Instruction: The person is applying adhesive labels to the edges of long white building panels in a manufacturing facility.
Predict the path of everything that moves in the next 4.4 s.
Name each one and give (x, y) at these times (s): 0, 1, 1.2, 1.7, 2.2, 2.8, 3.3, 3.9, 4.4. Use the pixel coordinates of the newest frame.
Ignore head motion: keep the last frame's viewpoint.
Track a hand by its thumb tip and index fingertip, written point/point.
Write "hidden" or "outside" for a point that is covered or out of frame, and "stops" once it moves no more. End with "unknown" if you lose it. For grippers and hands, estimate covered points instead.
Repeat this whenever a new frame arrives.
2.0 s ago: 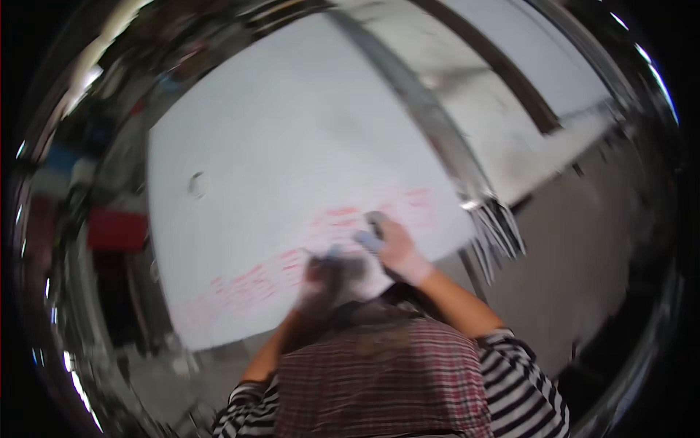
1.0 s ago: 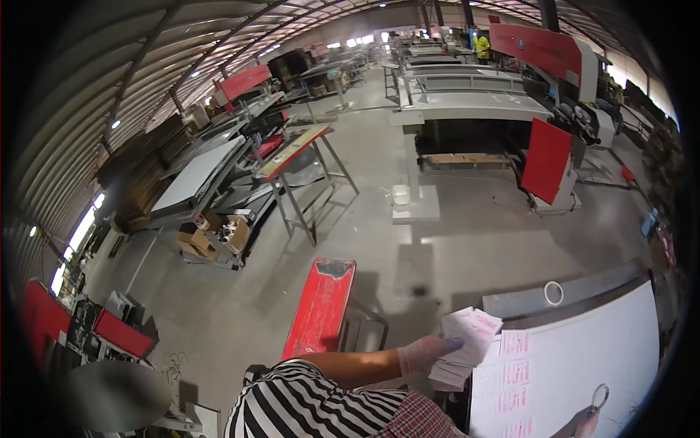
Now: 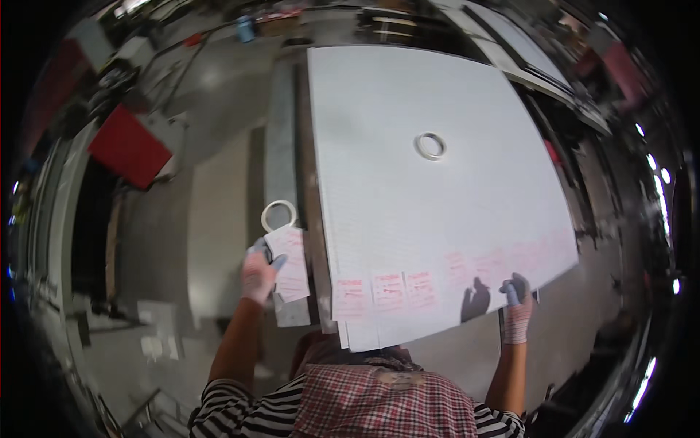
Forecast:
roll of white tape: (431, 146) (432, 145) (473, 196) (384, 402) outside (376, 435) (379, 423) stops
worn red metal bench: outside outside outside (389, 419) outside (376, 426) (380, 436) stops
bundle of long white strips: (325, 192) (325, 192) (325, 192) (325, 192) (325, 192) (325, 192) (325, 192) (323, 210) (328, 209)
left hand: (285, 259)/(269, 244) (431, 151)/(427, 148) (458, 191)/(457, 193) (365, 374)/(395, 371) (367, 428)/(372, 426) (353, 369)/(345, 354) (375, 317)/(385, 296) (341, 292)/(356, 284) (342, 291)/(352, 282)
right hand: (510, 285)/(514, 273) outside outside (410, 428)/(409, 424) outside (404, 433)/(402, 434) (358, 429)/(368, 424) (368, 343)/(356, 318) (356, 335)/(362, 318)

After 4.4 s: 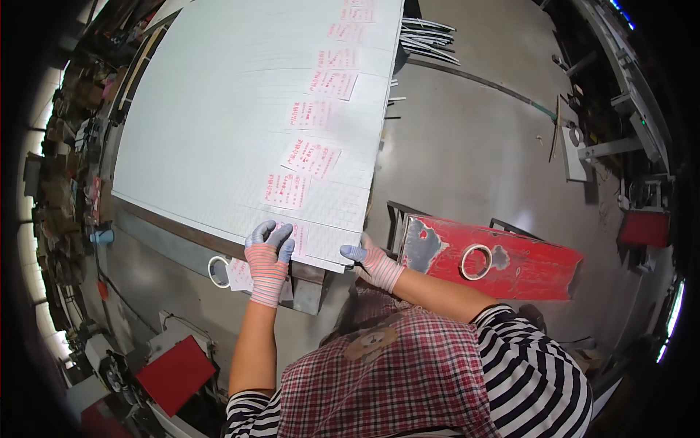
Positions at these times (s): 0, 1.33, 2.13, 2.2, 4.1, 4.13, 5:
roll of white tape: (476, 262) (476, 261) (398, 290) (393, 288) (394, 263) (392, 274) (388, 215)
bundle of long white strips: (224, 223) (269, 219) (274, 227) (283, 226) (248, 215) (241, 215) (265, 205)
left hand: (291, 243)/(287, 229) (401, 269)/(387, 255) (402, 320)/(408, 310) (386, 313)/(390, 300) (393, 260)/(378, 252) (393, 262)/(378, 252) (355, 256)/(350, 256)
right hand: (342, 248)/(339, 229) (486, 277)/(483, 269) (433, 306)/(416, 299) (427, 305)/(411, 297) (402, 288)/(392, 258) (402, 292)/(385, 270) (393, 224)/(383, 212)

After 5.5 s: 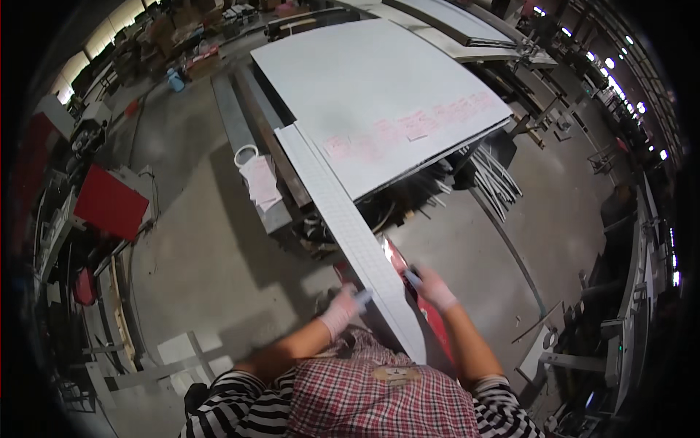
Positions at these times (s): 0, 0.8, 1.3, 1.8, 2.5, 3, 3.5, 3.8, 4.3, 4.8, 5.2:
roll of white tape: (412, 275) (377, 213) (385, 241) (340, 245) (394, 224) (413, 282) (406, 237) (356, 233) (364, 216) (352, 231) (352, 197)
bundle of long white strips: (352, 239) (352, 238) (343, 229) (340, 226) (348, 228) (383, 288) (400, 306) (379, 295) (396, 310) (379, 266) (396, 288)
left hand: (372, 297)/(363, 293) (334, 259)/(334, 265) (354, 246)/(361, 242) (344, 255)/(340, 250) (359, 244)/(351, 230) (384, 311)/(380, 307) (363, 276)/(343, 272) (351, 261)/(344, 262) (347, 273)/(344, 274) (371, 262)/(378, 265) (358, 249)/(346, 235)
right hand: (410, 277)/(410, 275) (378, 226)/(374, 222) (347, 267)/(357, 234) (347, 259)/(357, 231) (396, 229)/(397, 227) (407, 281)/(409, 276) (399, 246)/(397, 239) (362, 259)/(340, 248) (359, 249)/(375, 218) (353, 265)/(360, 233) (347, 248)/(366, 221)

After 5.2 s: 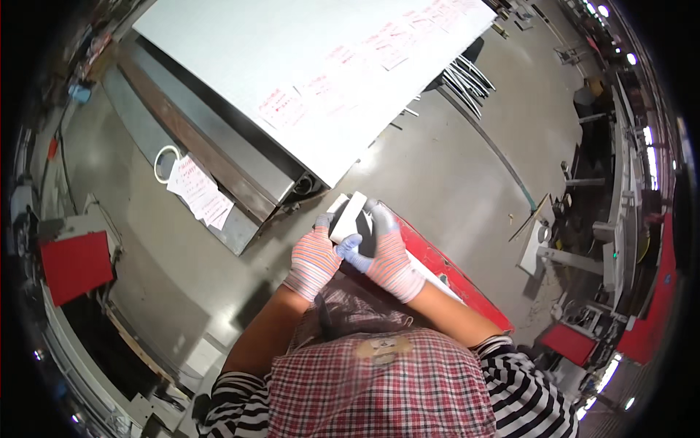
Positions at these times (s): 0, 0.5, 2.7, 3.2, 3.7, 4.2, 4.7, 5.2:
roll of white tape: (349, 218) (368, 195) hidden hidden hidden hidden (457, 255) (486, 219)
bundle of long white strips: (416, 276) (420, 289) (301, 375) (449, 413) (360, 235) (212, 117) (174, 102) (186, 90)
left hand: (356, 237)/(332, 215) (388, 240)/(378, 230) (300, 381)/(303, 363) (381, 393)/(422, 366) (266, 207)/(330, 151) (159, 100)/(170, 70) (288, 190)/(296, 160) (333, 109)/(320, 82)
right hand: (346, 251)/(361, 207) (360, 204)/(357, 199) (309, 376)/(290, 370) (575, 384)/(585, 385) (490, 352)/(508, 340) (371, 260)/(389, 238) (453, 248)/(462, 246) (453, 237)/(460, 229)

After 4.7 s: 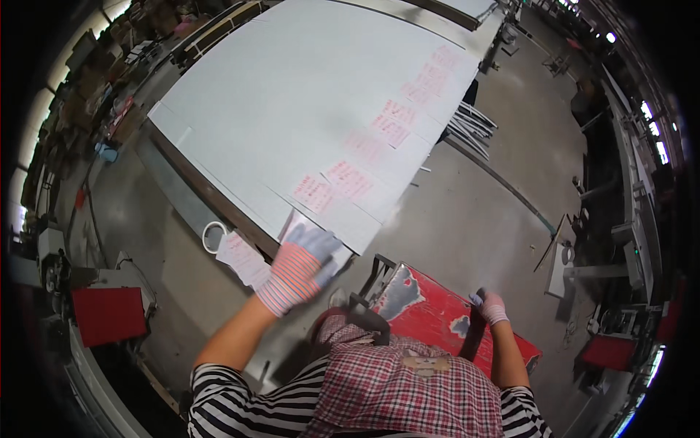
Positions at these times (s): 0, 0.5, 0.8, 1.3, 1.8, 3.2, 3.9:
roll of white tape: (478, 299) (494, 263) (461, 283) (465, 284) (465, 284) (465, 284) (370, 296)
bundle of long white strips: (230, 197) (259, 209) stops
bundle of long white strips: (254, 182) (254, 182) (254, 182) (254, 180) (307, 204) (307, 215) (310, 207)
left hand: (331, 266)/(334, 243) (357, 195)/(343, 173) (325, 226)/(316, 201) (321, 216)/(321, 203) (380, 265)/(387, 249) (385, 278)/(378, 273) (359, 297)/(367, 297)
right hand: (474, 293)/(483, 290) (471, 284)/(477, 276) (447, 299)/(452, 268) (362, 238)/(358, 232) (437, 295)/(432, 286) (414, 256)/(419, 219) (396, 285)/(393, 254)

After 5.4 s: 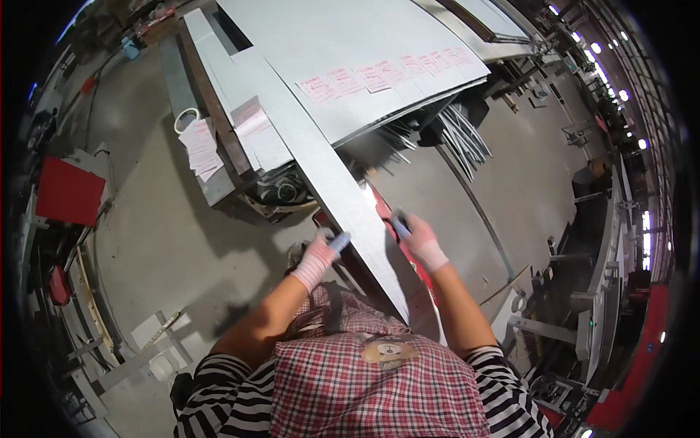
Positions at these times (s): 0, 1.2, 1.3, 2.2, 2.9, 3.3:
roll of white tape: (399, 224) (358, 193) (346, 187) (355, 173) (408, 251) (398, 234)
bundle of long white strips: (345, 203) (303, 161) (303, 162) (313, 160) (362, 238) (369, 243)
left hand: (350, 238)/(336, 237) (327, 178)/(340, 183) (324, 181)/(337, 186) (336, 188)/(318, 177) (377, 269)/(364, 269) (370, 264)/(346, 248)
right hand: (398, 222)/(398, 217) (316, 212)/(325, 175) (315, 212)/(323, 174) (355, 177)/(352, 175) (401, 247)/(398, 239) (395, 234)/(391, 228)

